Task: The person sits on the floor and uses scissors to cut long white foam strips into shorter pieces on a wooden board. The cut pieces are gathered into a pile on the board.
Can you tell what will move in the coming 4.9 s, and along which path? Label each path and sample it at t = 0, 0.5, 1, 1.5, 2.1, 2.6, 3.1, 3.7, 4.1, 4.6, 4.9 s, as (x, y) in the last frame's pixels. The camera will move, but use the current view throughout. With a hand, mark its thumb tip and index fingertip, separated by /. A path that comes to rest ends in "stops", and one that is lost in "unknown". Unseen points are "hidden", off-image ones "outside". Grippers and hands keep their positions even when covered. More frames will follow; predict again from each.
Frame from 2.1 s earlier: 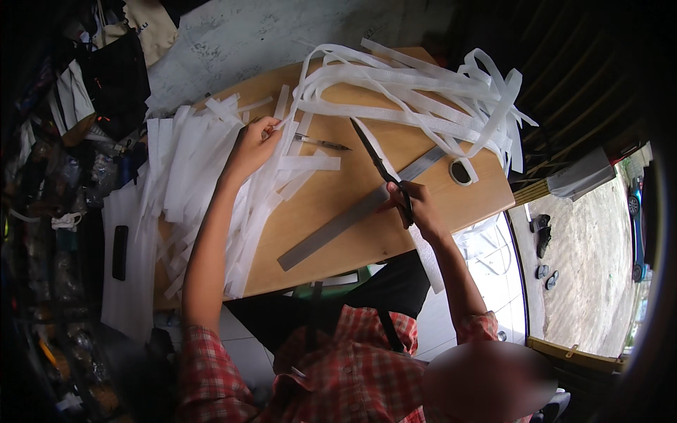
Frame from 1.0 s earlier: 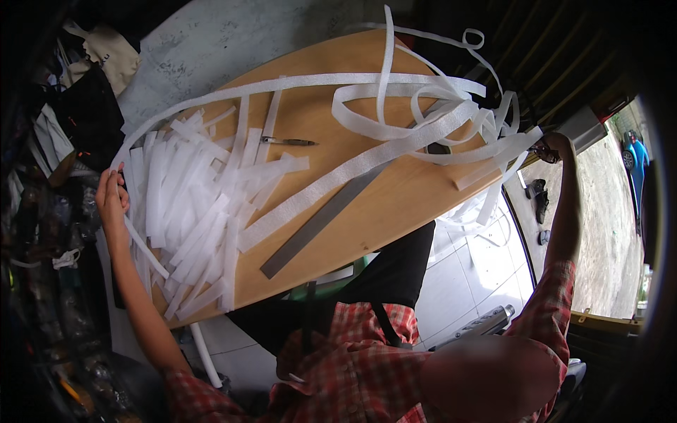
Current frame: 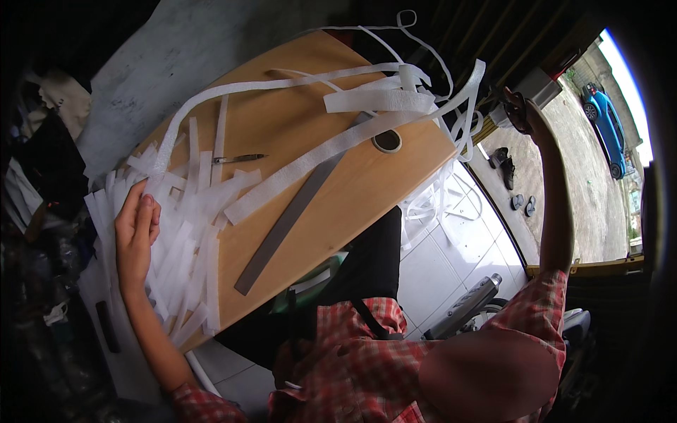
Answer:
large black scissors: (508, 103) (531, 124) (388, 112) (490, 131) (326, 220) (345, 222) (322, 239) (334, 220) (314, 235) (322, 239) (336, 230)
long white foam strip: (254, 86) (282, 88) (264, 94) (288, 98) (286, 87) (285, 115) (258, 143) (263, 133) (287, 134) (282, 142) (291, 139)
tangled bunch of long white foam strips: (423, 109) (424, 111) (409, 107) (438, 143) (417, 209) stops
left hand: (148, 197)/(155, 182) (177, 219)/(189, 213) (180, 219)/(191, 212) (175, 236)/(183, 224) (249, 203)/(252, 185) (263, 213)/(264, 209) (243, 274)/(243, 261) (249, 262)/(262, 247) (244, 254)/(252, 241) (246, 273)/(251, 258) (245, 263)/(249, 255)
right hand: (505, 89)/(513, 110) (523, 124)/(540, 137) (381, 119)/(401, 135) (497, 128)/(489, 147) (370, 244)/(346, 246) (372, 249)/(361, 243) (336, 256)/(341, 253) (353, 241)/(360, 244) (329, 246)/(339, 251) (338, 257)/(344, 258) (353, 247)/(359, 250)

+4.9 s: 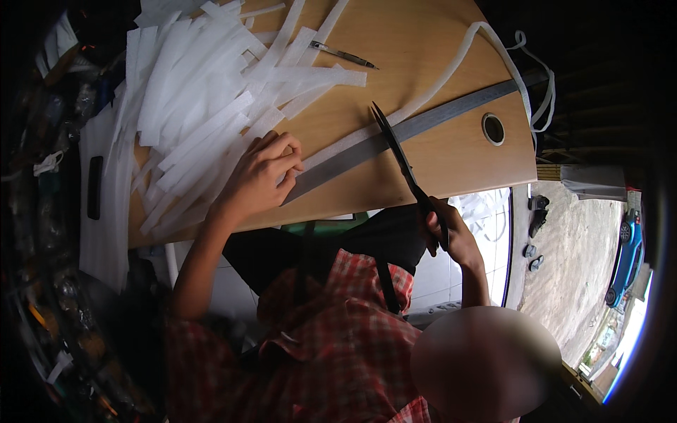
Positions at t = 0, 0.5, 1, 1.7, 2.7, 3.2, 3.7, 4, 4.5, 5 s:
large black scissors: (413, 185) (434, 188) (418, 187) (422, 190) (408, 209) (424, 215) (425, 195) (421, 191) (422, 188) (403, 192)
long white foam strip: (450, 72) (455, 61) (447, 59) (463, 6) (424, 97) (409, 90) (450, 61) (451, 60) (452, 65) (458, 54)
short white foam piece: hidden hidden hidden (235, 61) (234, 105) (234, 105) (234, 105) (234, 105) (234, 105) hidden
left hand: (295, 168)/(306, 162) (370, 139)/(368, 131) (373, 138)/(374, 132) (258, 75)/(256, 58) (304, 164)/(318, 157) (283, 178)/(292, 175) (353, 151)/(360, 139) (356, 146)/(368, 134) (359, 145)/(369, 135) (282, 123)/(297, 104)
right hand: (427, 214)/(419, 216) (453, 231)/(443, 241) (434, 230)/(438, 241) (450, 242)/(429, 242) (442, 257)/(421, 251) (452, 260)/(430, 256) (452, 244)/(440, 246) (447, 235)/(439, 242) (449, 226)/(439, 235) (427, 245)/(425, 240)

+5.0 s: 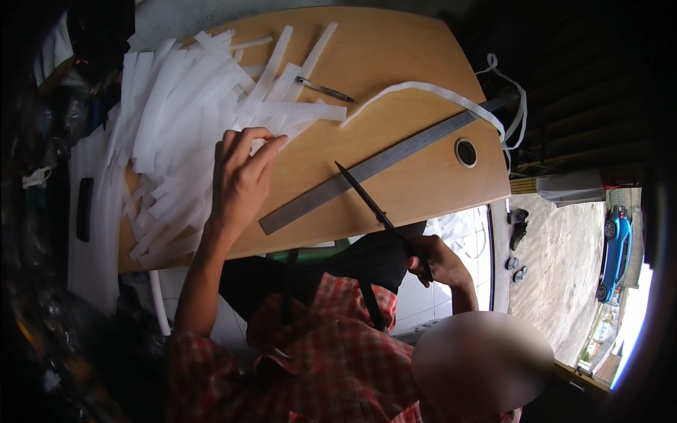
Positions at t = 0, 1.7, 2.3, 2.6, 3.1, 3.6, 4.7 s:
large black scissors: (382, 217) (397, 212) (395, 207) (392, 207) (396, 217) (418, 230) (394, 223)
long white foam strip: (428, 87) (389, 150) (392, 139) (392, 135) (441, 115) (453, 108) (395, 134)
short white foam piece: hidden hidden hidden (317, 175) (180, 70) hidden hidden
left hand: (269, 156)/(283, 139) (262, 214)/(275, 206) (278, 209)/(289, 198) (279, 208)/(287, 195) (172, 105)/(164, 90) (405, 116)/(398, 105) (312, 167)/(312, 162)
right hand: (406, 263)/(405, 260) (430, 255)/(409, 255) (419, 245)/(403, 229) (410, 248)/(404, 237) (432, 260)/(413, 264) (448, 278)/(416, 281) (428, 276)/(409, 273)

